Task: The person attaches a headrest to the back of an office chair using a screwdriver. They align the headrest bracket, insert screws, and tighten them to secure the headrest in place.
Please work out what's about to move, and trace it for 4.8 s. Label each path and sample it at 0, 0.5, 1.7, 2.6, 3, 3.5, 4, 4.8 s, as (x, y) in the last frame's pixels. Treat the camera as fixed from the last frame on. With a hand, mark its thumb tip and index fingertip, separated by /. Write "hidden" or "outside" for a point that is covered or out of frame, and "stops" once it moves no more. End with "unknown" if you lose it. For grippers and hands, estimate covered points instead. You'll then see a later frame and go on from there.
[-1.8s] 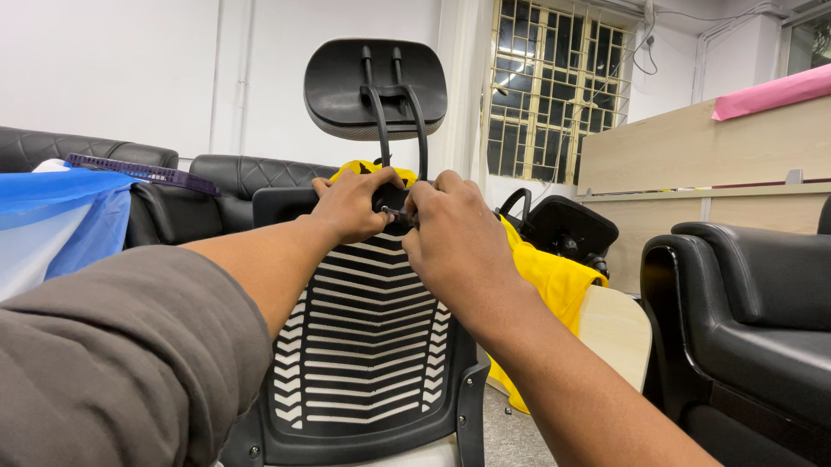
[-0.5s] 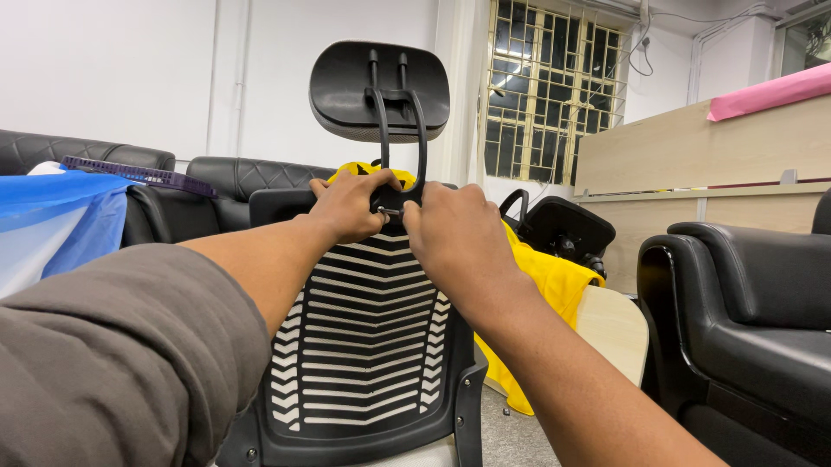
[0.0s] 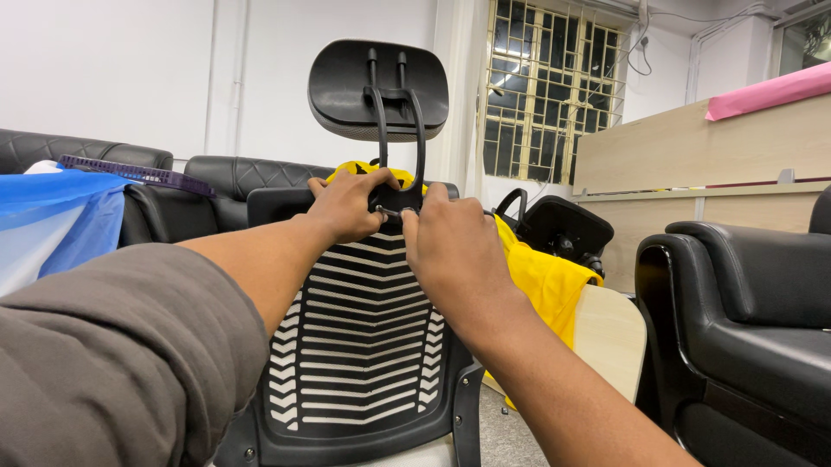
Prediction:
right hand: (406, 216)/(434, 215) (401, 222)/(421, 216) (426, 222)/(432, 191) (402, 218)/(424, 222) (420, 230)/(418, 220) (423, 191)/(445, 194) (418, 204)/(447, 209) (415, 205)/(431, 193)

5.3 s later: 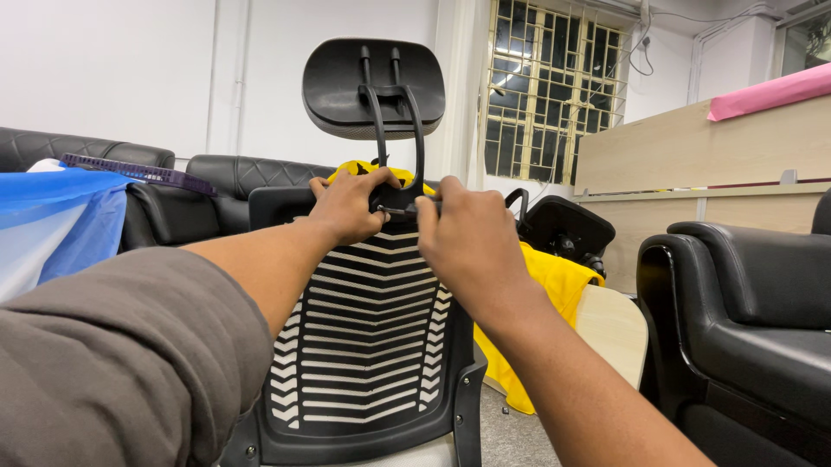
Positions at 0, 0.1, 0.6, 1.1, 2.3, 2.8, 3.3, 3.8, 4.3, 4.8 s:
right hand: (423, 202)/(438, 202) (423, 200)/(442, 210) (414, 209)/(442, 212) (423, 239)/(405, 215) (413, 206)/(446, 188) (415, 223)/(435, 194) (416, 231)/(421, 205) (418, 222)/(437, 194) (409, 233)/(429, 206) (429, 236)/(424, 214)

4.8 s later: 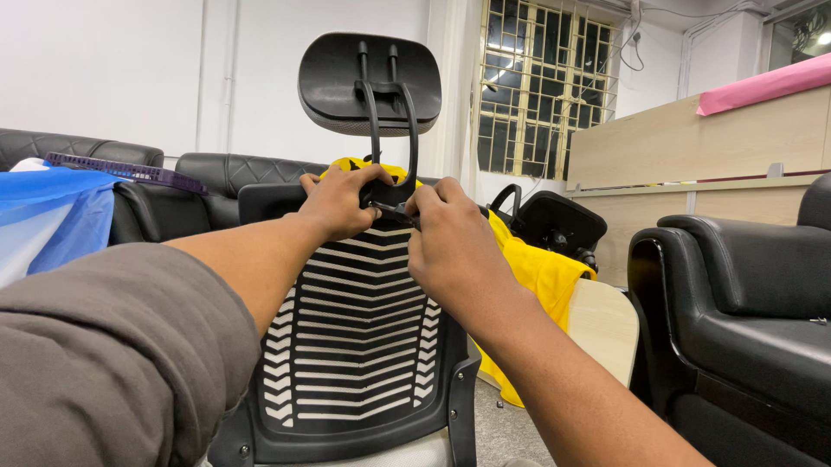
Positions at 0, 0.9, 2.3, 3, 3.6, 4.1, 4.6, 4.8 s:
right hand: (420, 232)/(414, 210) (417, 229)/(412, 204) (403, 223)/(428, 216) (411, 218)/(415, 196) (424, 234)/(423, 204) (427, 244)/(427, 211) stops

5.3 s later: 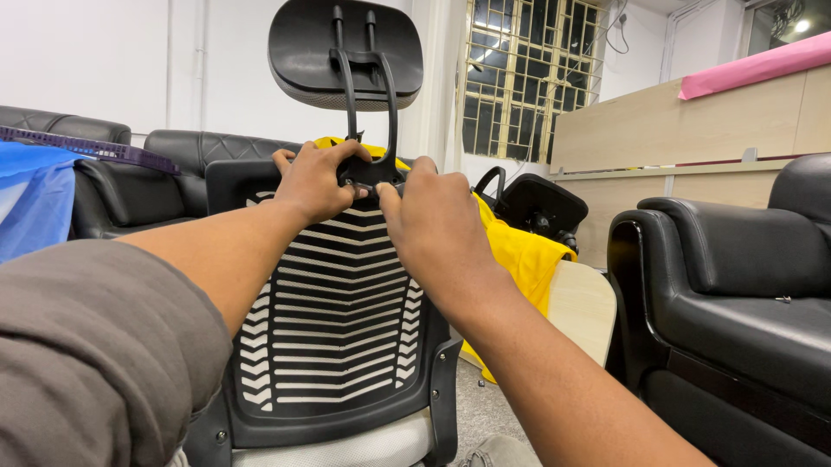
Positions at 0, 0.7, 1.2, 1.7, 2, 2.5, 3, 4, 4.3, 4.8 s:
black-handled screwdriver: (377, 189) (397, 223) (578, 231) (719, 227) (723, 240) (684, 343) (662, 452) outside outside outside
black headrest with bracket: (347, 65) (345, 64) (350, 86) (379, 183) stops
left hand: (367, 195)/(367, 160) (361, 190)/(371, 155) (377, 197)/(366, 147) (392, 158)/(427, 172) (414, 192)/(449, 205) (493, 287)/(526, 298) (548, 358)/(565, 374) (581, 421)/(590, 434) (583, 419)/(590, 435) (554, 385)/(563, 400)
right hand: (383, 187)/(421, 189) (416, 249)/(417, 229) (565, 254)/(564, 262) (739, 227)/(708, 210) (739, 238)/(699, 223) (673, 315)/(643, 337) (636, 457)/outside outside outside outside

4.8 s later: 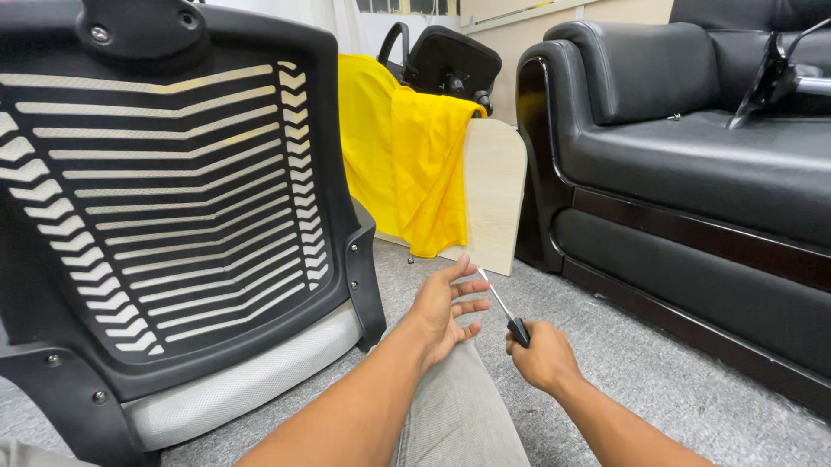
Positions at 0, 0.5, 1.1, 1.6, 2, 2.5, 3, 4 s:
black-handled screwdriver: (514, 324) (459, 238) (373, 171) (339, 141) (336, 108) (321, 100) (250, 63) outside
black headrest with bracket: (140, 26) (140, 26) outside outside outside outside outside outside
small silver screw: hidden (431, 254) (317, 193) (269, 160) (253, 123) (236, 115) (149, 80) outside
left hand: (464, 259)/(476, 272) (351, 170)/(307, 133) (173, 69)/outside (190, 68)/(134, 13) (190, 78)/(130, 35) (180, 72)/(123, 24) (169, 67)/(106, 18) (177, 68)/(108, 24)
right hand: (511, 343)/(512, 343) (442, 258)/(446, 259) (350, 202)/(351, 203) (314, 171)/(315, 174) (307, 137)/(308, 140) (291, 129)/(288, 131) (222, 103)/(219, 101) (172, 24)/(172, 30)

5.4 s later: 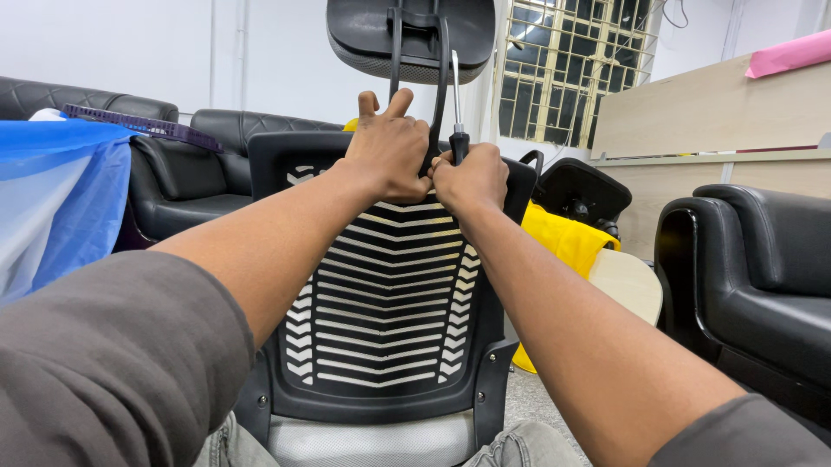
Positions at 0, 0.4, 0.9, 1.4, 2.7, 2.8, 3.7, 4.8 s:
black-handled screwdriver: (458, 137) (472, 143) (475, 195) (478, 184) (459, 156) (461, 155) (470, 165) (462, 160)
black headrest with bracket: (410, 39) (411, 39) (404, 41) (401, 41) (407, 49) (408, 48) (411, 60) (413, 58)
left hand: (424, 176)/(400, 155) (424, 169)/(401, 149) (426, 167)/(398, 150) (425, 165)/(408, 148) (443, 165)/(409, 148) (441, 164)/(408, 148) (446, 169)/(409, 153) (448, 168)/(409, 153)
right hand: (435, 162)/(440, 171) (436, 161)/(453, 181) (476, 227)/(477, 218) (482, 198)/(491, 176) (478, 158)/(473, 154) (473, 153)/(475, 155) (484, 178)/(499, 137) (473, 153)/(502, 147)

